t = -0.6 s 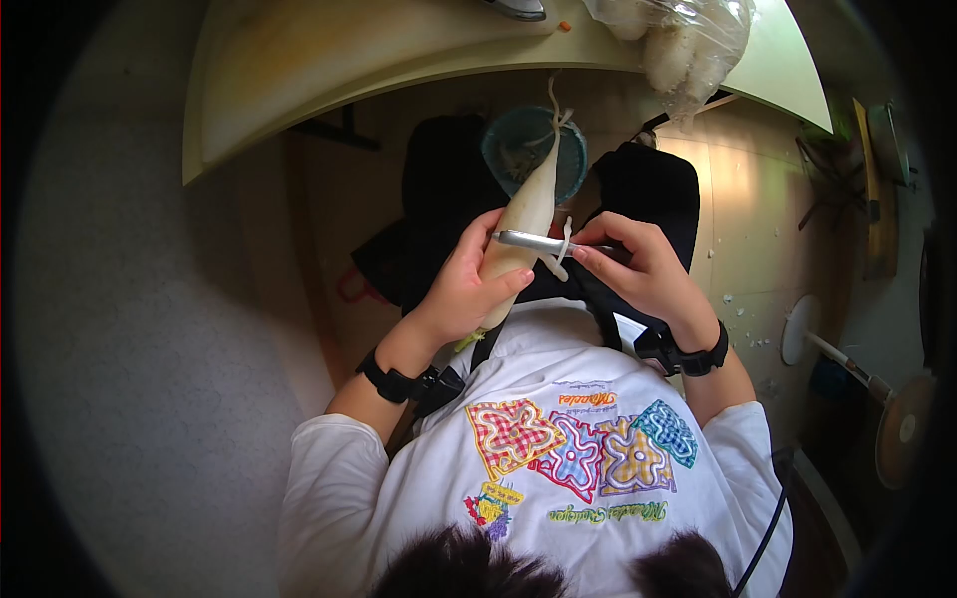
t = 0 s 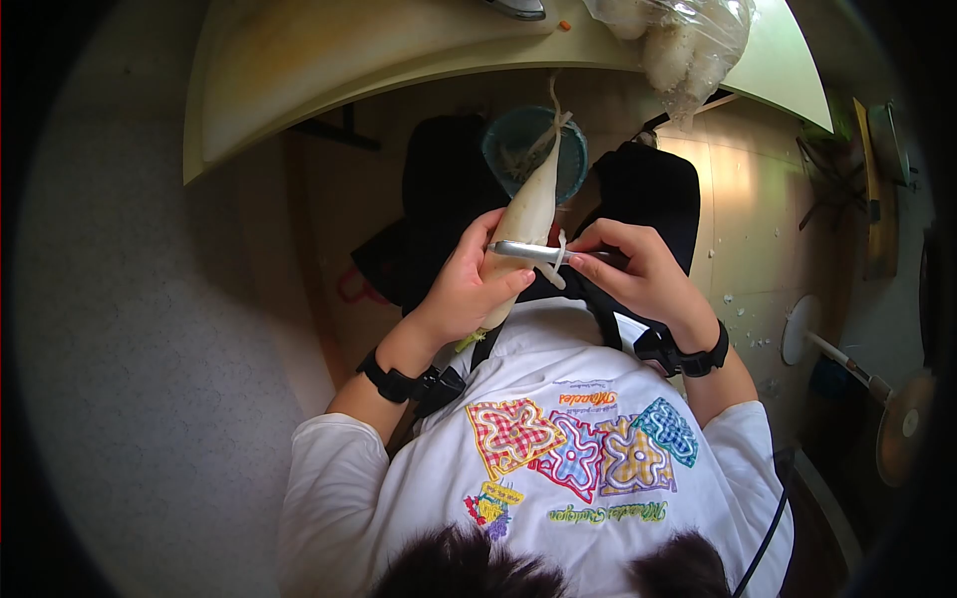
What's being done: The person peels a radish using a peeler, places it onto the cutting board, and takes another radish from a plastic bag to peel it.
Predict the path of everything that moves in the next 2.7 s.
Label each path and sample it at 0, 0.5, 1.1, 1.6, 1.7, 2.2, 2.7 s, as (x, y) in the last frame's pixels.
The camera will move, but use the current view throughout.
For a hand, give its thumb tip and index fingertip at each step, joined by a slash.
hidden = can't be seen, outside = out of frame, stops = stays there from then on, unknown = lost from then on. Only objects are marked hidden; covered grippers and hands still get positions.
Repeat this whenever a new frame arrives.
silver metal peeler: (547, 254) (553, 248) (551, 257) (563, 231) (559, 238) (554, 257) (547, 264)
right hand: (577, 264)/(582, 259) (581, 256)/(585, 251) (581, 264)/(585, 259) (588, 242)/(590, 236) (586, 249)/(589, 243) (580, 261)/(586, 257) (572, 268)/(578, 266)

